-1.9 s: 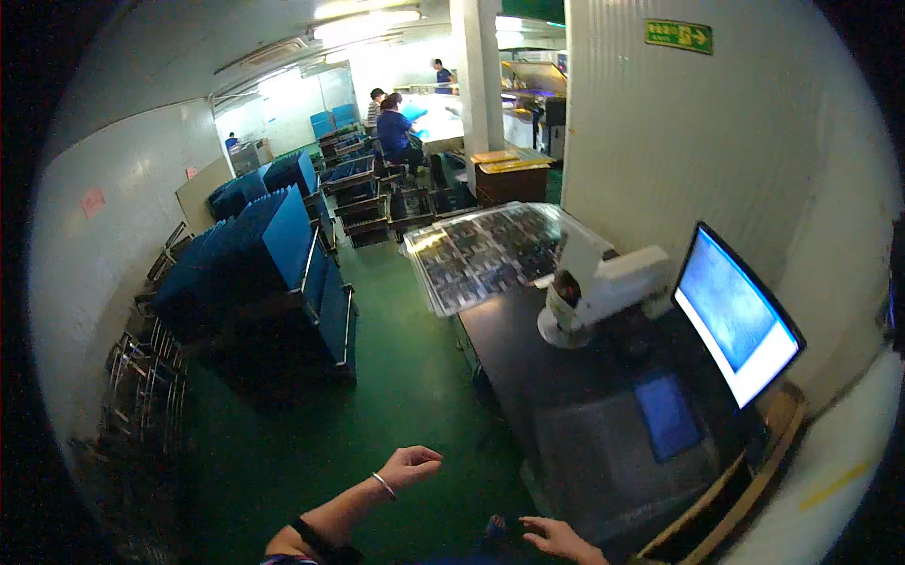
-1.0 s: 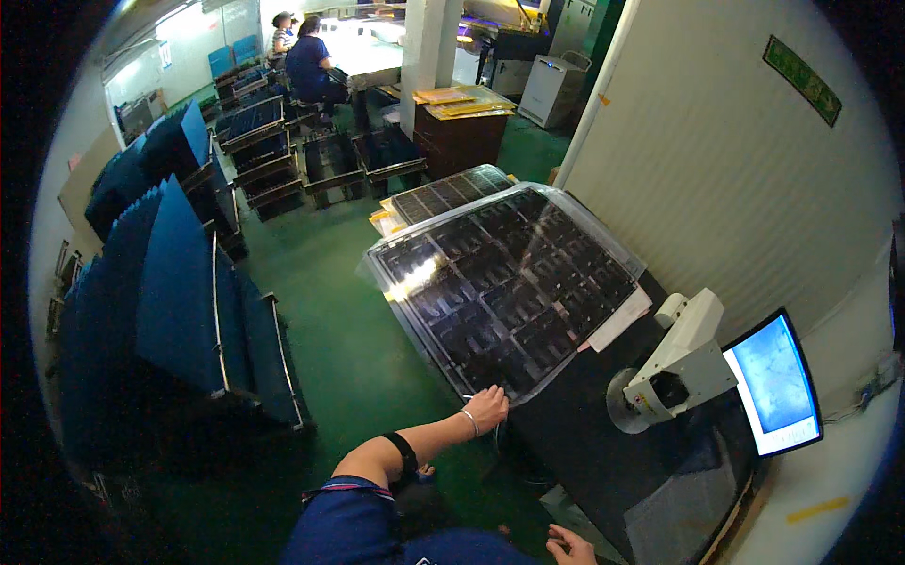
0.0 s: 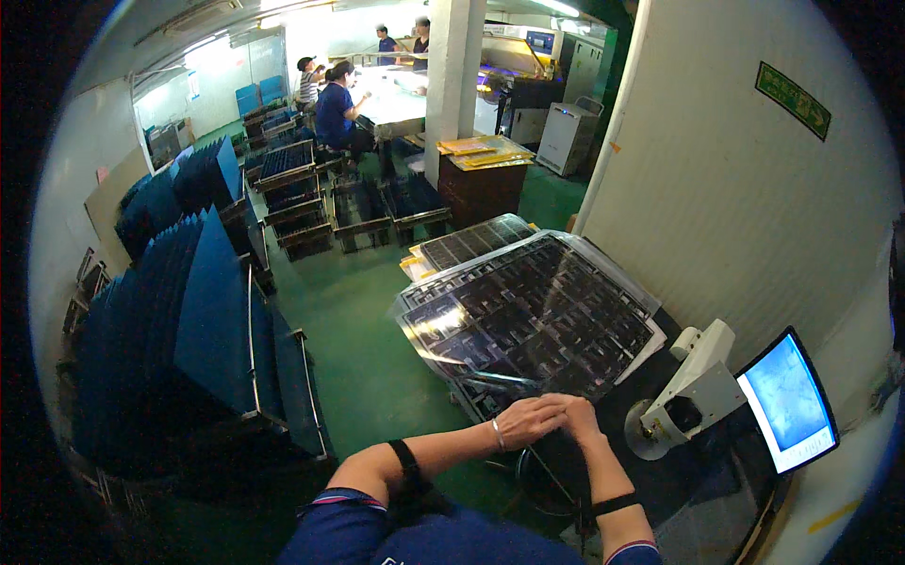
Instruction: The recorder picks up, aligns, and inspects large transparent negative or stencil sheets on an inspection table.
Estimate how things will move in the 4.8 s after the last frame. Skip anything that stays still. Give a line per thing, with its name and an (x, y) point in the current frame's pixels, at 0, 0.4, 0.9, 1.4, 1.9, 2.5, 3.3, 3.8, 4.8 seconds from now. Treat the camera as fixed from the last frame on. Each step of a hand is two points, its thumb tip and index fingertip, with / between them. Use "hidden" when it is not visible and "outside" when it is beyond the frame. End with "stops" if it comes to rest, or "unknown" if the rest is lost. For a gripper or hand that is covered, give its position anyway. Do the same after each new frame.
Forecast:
large transparent film sheet with black circuit patterns: (529, 319) (509, 343) (582, 295) (654, 243) (534, 345) (463, 393) (478, 405) (506, 435) (509, 440)
left hand: (551, 428)/(563, 422) (469, 418)/(465, 423) (491, 424)/(486, 441) (509, 374)/(531, 386) (423, 333)/(424, 329) (336, 381)/(333, 373) (345, 376)/(344, 371) (363, 397)/(363, 388) (356, 431)/(357, 422)
right hand: (553, 414)/(548, 399) (595, 352)/(594, 346) (662, 333)/(667, 321) (766, 456)/(768, 441) (506, 517)/(504, 513) (501, 534)/(497, 530) (508, 559)/(505, 556) outside outside

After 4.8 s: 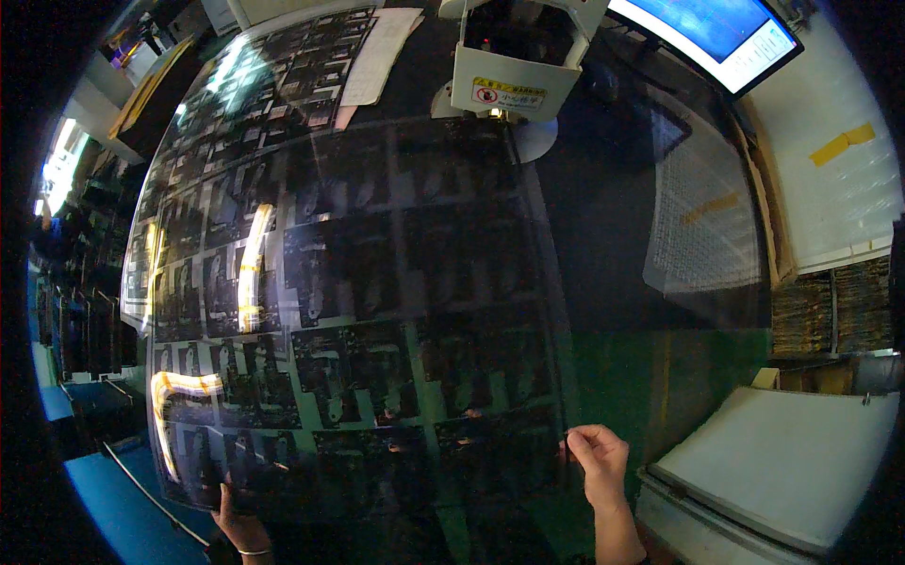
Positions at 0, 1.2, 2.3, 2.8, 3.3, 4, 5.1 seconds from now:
large transparent film sheet with black circuit patterns: (339, 304) (345, 303) (353, 305) (371, 308) (371, 301) (370, 298) (401, 306)
left hand: (223, 488)/(220, 474) (229, 497)/(235, 485) (239, 503)/(237, 485) (242, 503)/(245, 487) (239, 499)/(240, 483) (241, 499)/(243, 480) (264, 499)/(263, 481)
right hand: (573, 436)/(570, 434) (583, 429)/(579, 426) (588, 432)/(586, 430) (607, 429)/(605, 426) (608, 421)/(607, 419) (610, 417)/(607, 414) (647, 417)/(644, 416)

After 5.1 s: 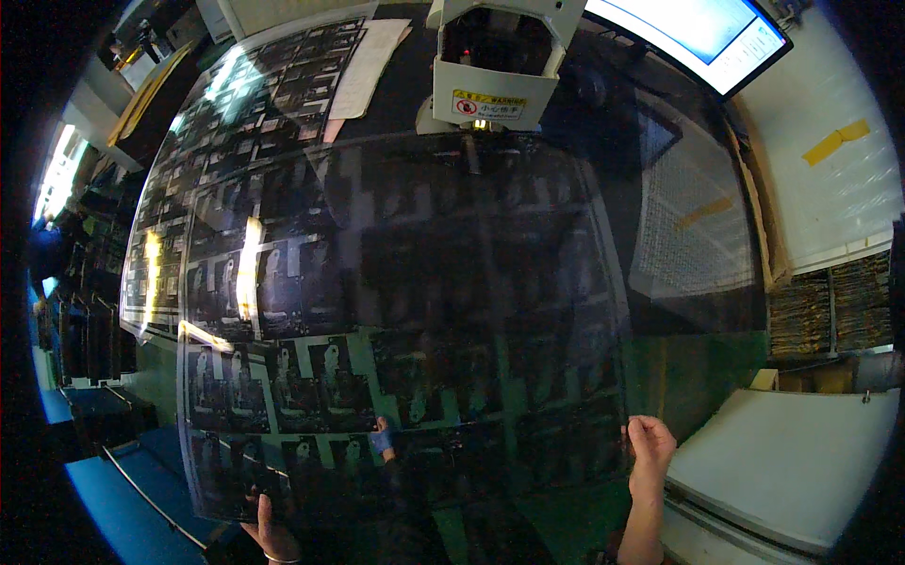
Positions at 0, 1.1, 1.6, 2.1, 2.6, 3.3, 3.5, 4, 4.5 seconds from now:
large transparent film sheet with black circuit patterns: (389, 314) (407, 306) (408, 305) (407, 308) (414, 333) (436, 306) stops
left hand: (258, 502)/(257, 484) (281, 498)/(275, 482) (280, 496)/(279, 481) (278, 500)/(276, 491) (285, 515)/(281, 505) (274, 484)/(262, 474) (274, 482)/(266, 472) (275, 477)/(270, 469) (276, 476)/(268, 465)
right hand: (635, 423)/(633, 421) (660, 403)/(656, 401) (662, 402)/(659, 399) (675, 446)/(663, 408) (642, 467)/(650, 443) (647, 467)/(657, 443) (646, 466)/(656, 442) (648, 462)/(660, 436) (650, 459)/(661, 435)

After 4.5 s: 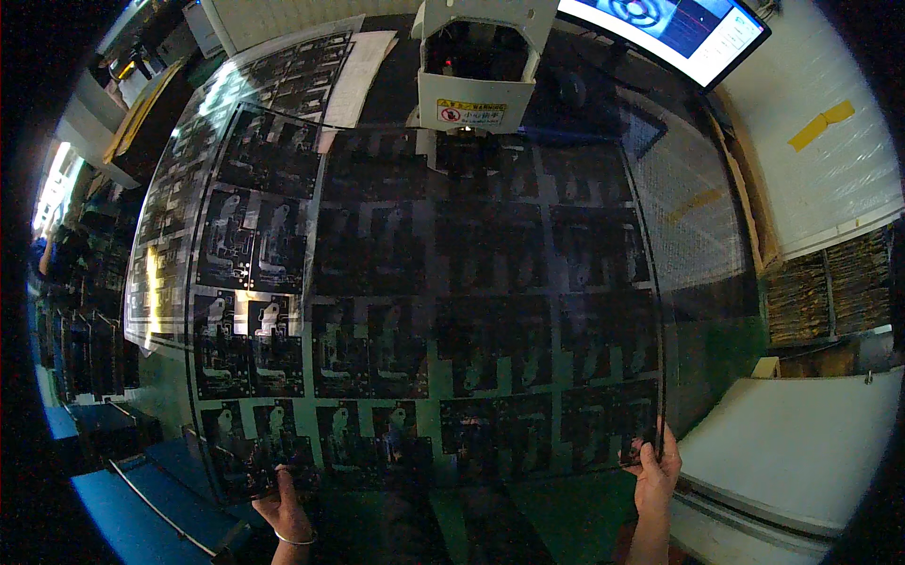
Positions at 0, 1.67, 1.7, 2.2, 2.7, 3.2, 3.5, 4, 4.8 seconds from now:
large transparent film sheet with black circuit patterns: (430, 297) (492, 317) (492, 318) (494, 301) (492, 296) (492, 295) (493, 296) (514, 302) (555, 308)
left hand: (283, 474)/(275, 464) (326, 497)/(295, 475) (327, 498)/(295, 475) (327, 479)/(310, 462) (325, 475)/(306, 460) (325, 474)/(300, 458) (325, 474)/(298, 456) (324, 478)/(302, 457) (342, 476)/(311, 447)
right hand: (648, 443)/(658, 419) (661, 463)/(675, 451) (662, 463)/(675, 451) (664, 453)/(675, 440) (664, 450)/(672, 437) (666, 449)/(672, 436) (666, 449)/(673, 435) (676, 451)/(683, 442) (692, 455)/(700, 445)

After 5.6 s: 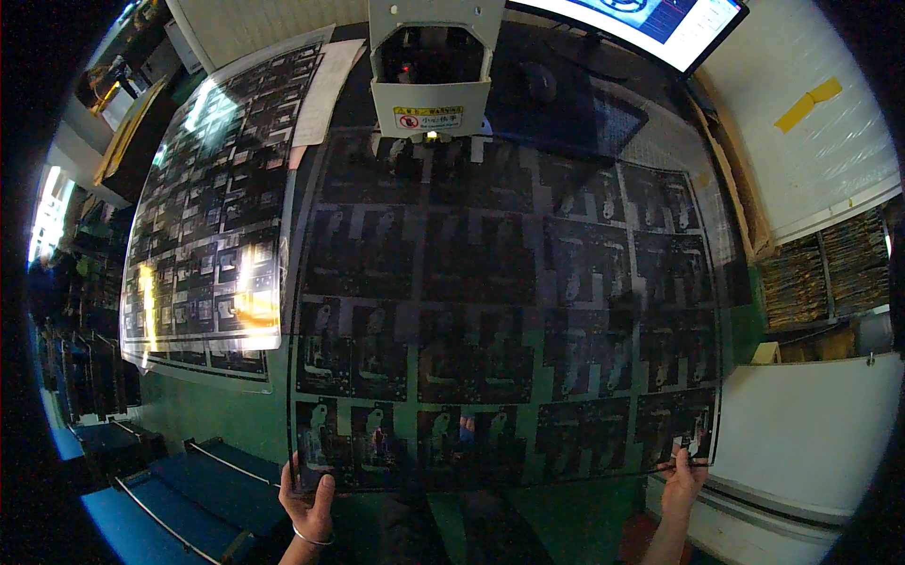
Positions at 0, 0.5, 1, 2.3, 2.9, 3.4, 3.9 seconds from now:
large transparent film sheet with black circuit patterns: (533, 307) (533, 307) (543, 318) (586, 314) (584, 314) (587, 315) (605, 330)
left hand: (328, 481)/(300, 453) (328, 478)/(301, 452) (330, 485)/(315, 462) (352, 469)/(345, 453) (352, 467)/(345, 450) (353, 469)/(346, 452) (377, 485)/(368, 467)
right hand: (686, 451)/(697, 443) (687, 450)/(699, 437) (666, 458)/(683, 438) (704, 467)/(718, 452) (700, 466)/(719, 450) (704, 465)/(721, 449) (711, 476)/(729, 463)

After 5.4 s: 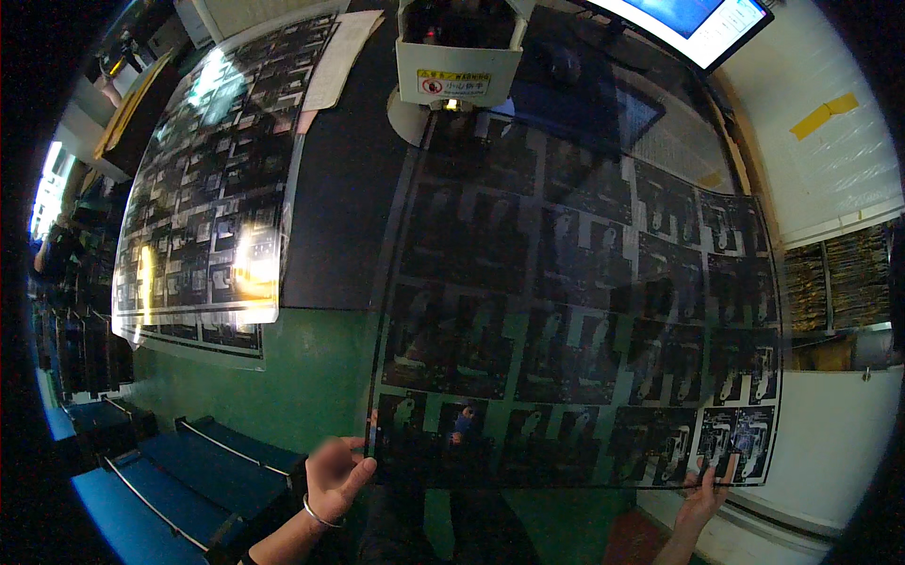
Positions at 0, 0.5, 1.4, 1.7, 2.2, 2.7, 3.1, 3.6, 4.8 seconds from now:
large transparent film sheet with black circuit patterns: (618, 311) (617, 310) (615, 308) (645, 373) (734, 416) (800, 453) (801, 137) hidden (149, 340)
right hand: (717, 468)/(729, 455) (718, 466)/(729, 454) (716, 466)/(728, 453) (732, 497)/(742, 482) (757, 512)/(759, 498) (777, 475)/(783, 456) unknown

